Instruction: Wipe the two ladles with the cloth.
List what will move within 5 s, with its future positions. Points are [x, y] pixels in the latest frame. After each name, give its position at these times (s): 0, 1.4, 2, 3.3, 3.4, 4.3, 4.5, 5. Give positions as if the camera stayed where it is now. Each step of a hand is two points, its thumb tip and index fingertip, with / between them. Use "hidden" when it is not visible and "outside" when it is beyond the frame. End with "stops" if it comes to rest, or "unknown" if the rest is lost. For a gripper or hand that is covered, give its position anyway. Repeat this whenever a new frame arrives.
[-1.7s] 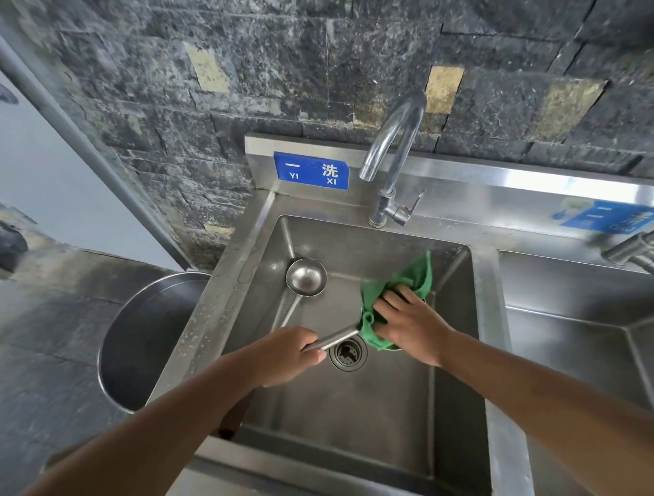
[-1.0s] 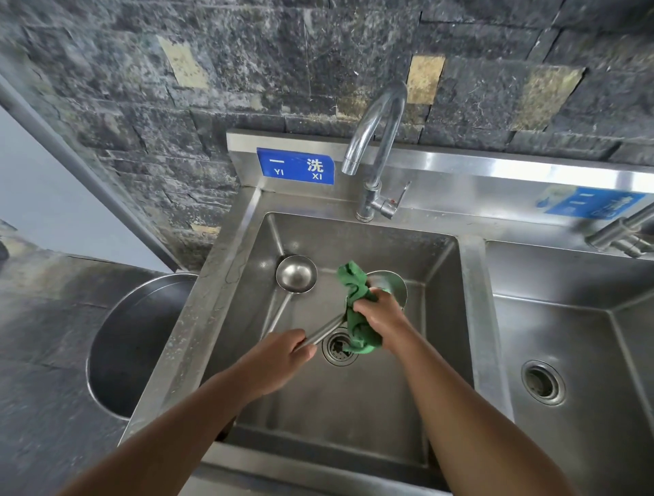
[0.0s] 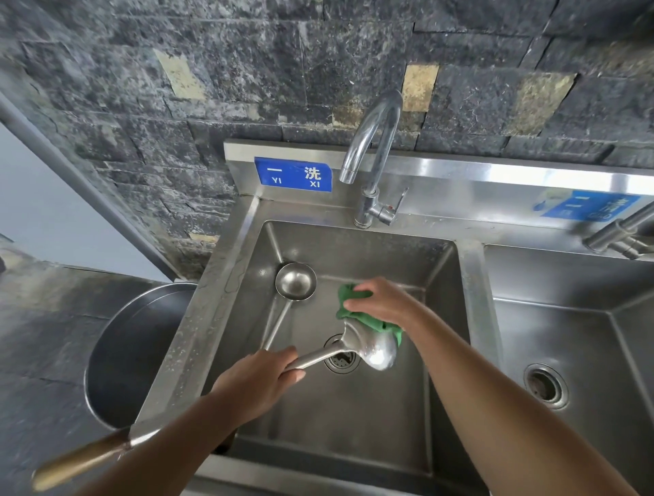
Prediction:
steel ladle with light wooden handle: [305, 361] [295, 356] [284, 313] [309, 321] [310, 324] [299, 329] [295, 333] [302, 330]
green cloth: [366, 310] [378, 328] [328, 322] [331, 343] [333, 345] [325, 354] [322, 362] [322, 369]
left hand: [301, 371]/[285, 372] [318, 375]/[307, 388] [322, 330]/[317, 346] [322, 365]/[316, 363] [323, 366]/[317, 364] [306, 376]/[302, 366] [302, 379]/[301, 366] [299, 373]/[309, 381]
right hand: [346, 308]/[348, 307] [388, 293]/[381, 304] [338, 295]/[318, 316] [322, 330]/[324, 337] [322, 333]/[325, 341] [310, 340]/[322, 351] [308, 348]/[320, 357] [309, 357]/[322, 364]

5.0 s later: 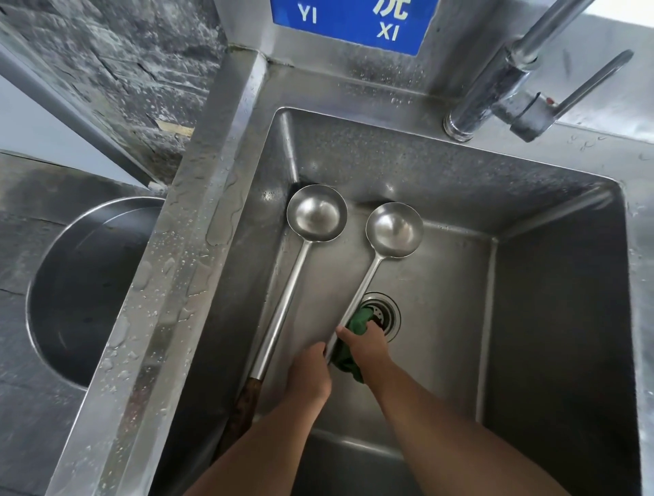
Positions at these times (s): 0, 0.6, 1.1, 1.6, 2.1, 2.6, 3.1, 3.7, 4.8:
steel ladle with light wooden handle: [345, 321] [344, 319] [372, 308] stops
green cloth: [352, 343] [356, 346] [374, 343] [477, 286] [553, 363] outside [613, 395] [579, 376] [585, 380]
left hand: [321, 348]/[334, 360] [314, 351]/[323, 351] [358, 315]/[362, 322] outside/[544, 210] outside/[558, 296] outside [564, 375]/[561, 372] [582, 364]/[553, 351] [551, 373]/[560, 380]
right hand: [335, 326]/[350, 334] [344, 335]/[350, 336] [367, 333]/[367, 325] [557, 354]/[468, 262] [651, 458]/[628, 379] outside outside [649, 402]/[641, 385] outside

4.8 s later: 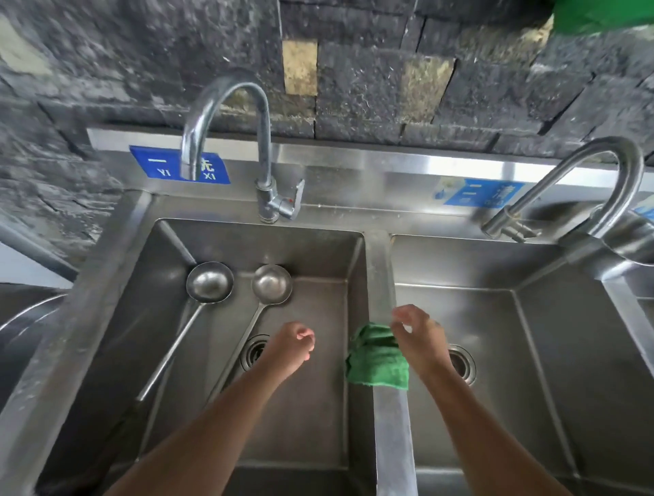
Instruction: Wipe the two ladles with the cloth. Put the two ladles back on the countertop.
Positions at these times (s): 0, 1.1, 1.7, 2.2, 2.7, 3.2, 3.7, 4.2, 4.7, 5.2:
steel ladle with dark wooden handle: [163, 365] [168, 347] [105, 369] outside hidden hidden hidden hidden hidden hidden
left hand: [309, 343]/[316, 347] [170, 359]/[178, 354] [106, 373]/[114, 382] outside unknown
right hand: [394, 323]/[391, 315] [178, 339]/[176, 337] [128, 348]/[130, 347] outside unknown

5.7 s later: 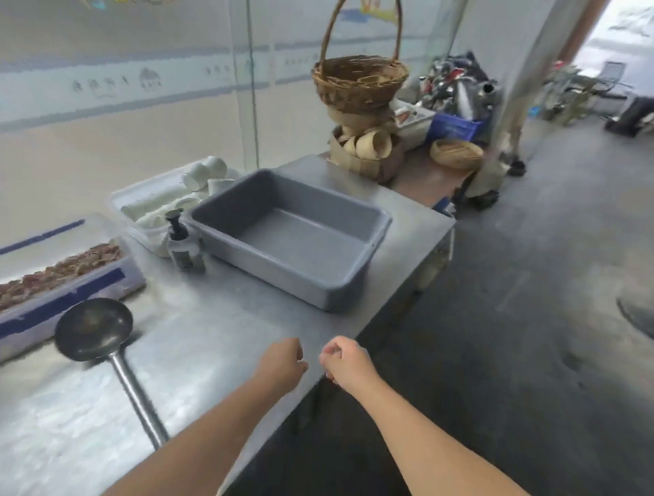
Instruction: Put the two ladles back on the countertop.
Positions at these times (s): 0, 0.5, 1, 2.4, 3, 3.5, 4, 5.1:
steel ladle with light wooden handle: hidden hidden hidden hidden hidden hidden outside [262, 403]
left hand: [305, 359]/[299, 356] outside unknown
right hand: [323, 356]/[323, 358] outside unknown

